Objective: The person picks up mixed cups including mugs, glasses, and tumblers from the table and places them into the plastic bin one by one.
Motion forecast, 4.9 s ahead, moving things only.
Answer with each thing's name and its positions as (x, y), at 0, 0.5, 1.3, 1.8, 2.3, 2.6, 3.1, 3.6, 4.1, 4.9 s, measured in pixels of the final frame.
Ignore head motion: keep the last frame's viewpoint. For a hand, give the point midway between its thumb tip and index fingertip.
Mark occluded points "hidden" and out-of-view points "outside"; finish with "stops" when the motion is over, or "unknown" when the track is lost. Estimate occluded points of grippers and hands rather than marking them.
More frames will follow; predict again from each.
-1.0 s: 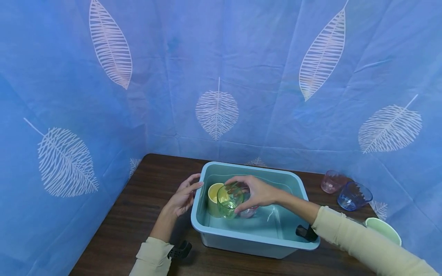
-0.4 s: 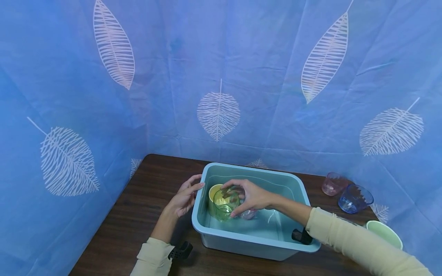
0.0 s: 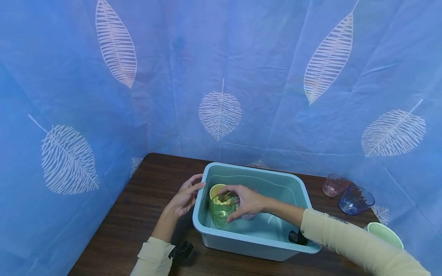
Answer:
green translucent tumbler: (222, 210) (219, 213) (216, 219) stops
right hand: (227, 207) (224, 211) (219, 220) (219, 221) (224, 215) (233, 205) (244, 193) (258, 185) (285, 175) (302, 181)

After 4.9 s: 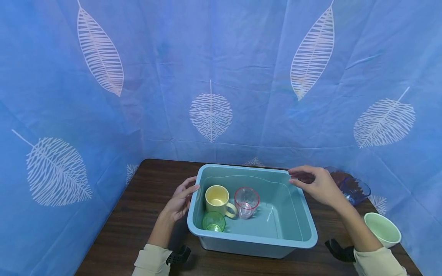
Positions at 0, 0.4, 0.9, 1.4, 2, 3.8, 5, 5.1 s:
right hand: (294, 177) (294, 180) (301, 181) (309, 185) (329, 192) (390, 247) (388, 243) (388, 243)

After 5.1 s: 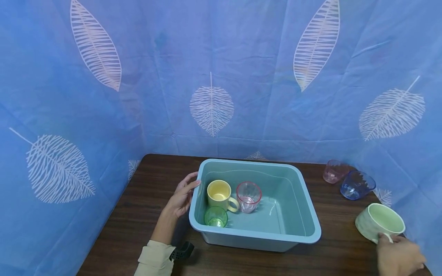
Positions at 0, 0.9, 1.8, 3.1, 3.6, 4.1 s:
pale green mug: (379, 222) (363, 220) (356, 207) (348, 192) (351, 188) (352, 183)
right hand: (393, 238) (387, 235) (385, 220) (376, 202) (379, 199) (383, 193)

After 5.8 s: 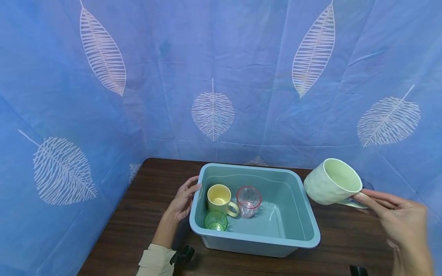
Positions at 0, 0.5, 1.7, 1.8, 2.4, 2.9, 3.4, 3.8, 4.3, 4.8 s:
pale green mug: (332, 182) (321, 181) (284, 188) (282, 189) (278, 190) (273, 193) (265, 197) (261, 200) (256, 204) (255, 205)
right hand: (363, 191) (351, 189) (310, 191) (309, 191) (304, 192) (299, 194) (290, 196) (285, 199) (280, 202) (277, 202)

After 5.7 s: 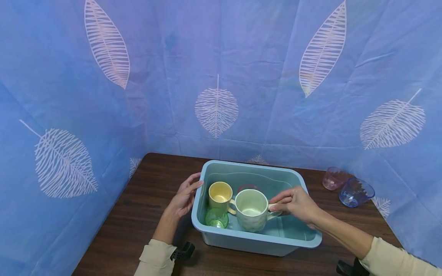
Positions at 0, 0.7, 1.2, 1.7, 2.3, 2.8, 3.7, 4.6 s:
pale green mug: (251, 210) (247, 214) (246, 215) (245, 216) (243, 218) (242, 219) (249, 221) (249, 221)
right hand: (274, 206) (268, 210) (267, 212) (266, 214) (263, 217) (262, 218) (270, 200) (285, 199)

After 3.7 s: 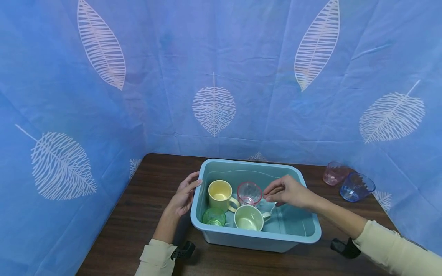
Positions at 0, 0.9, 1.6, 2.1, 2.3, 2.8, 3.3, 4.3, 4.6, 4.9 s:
right hand: (269, 197) (284, 196) (293, 188) (304, 181) (311, 180) (325, 181) (338, 182) (355, 184) (352, 184) (348, 183)

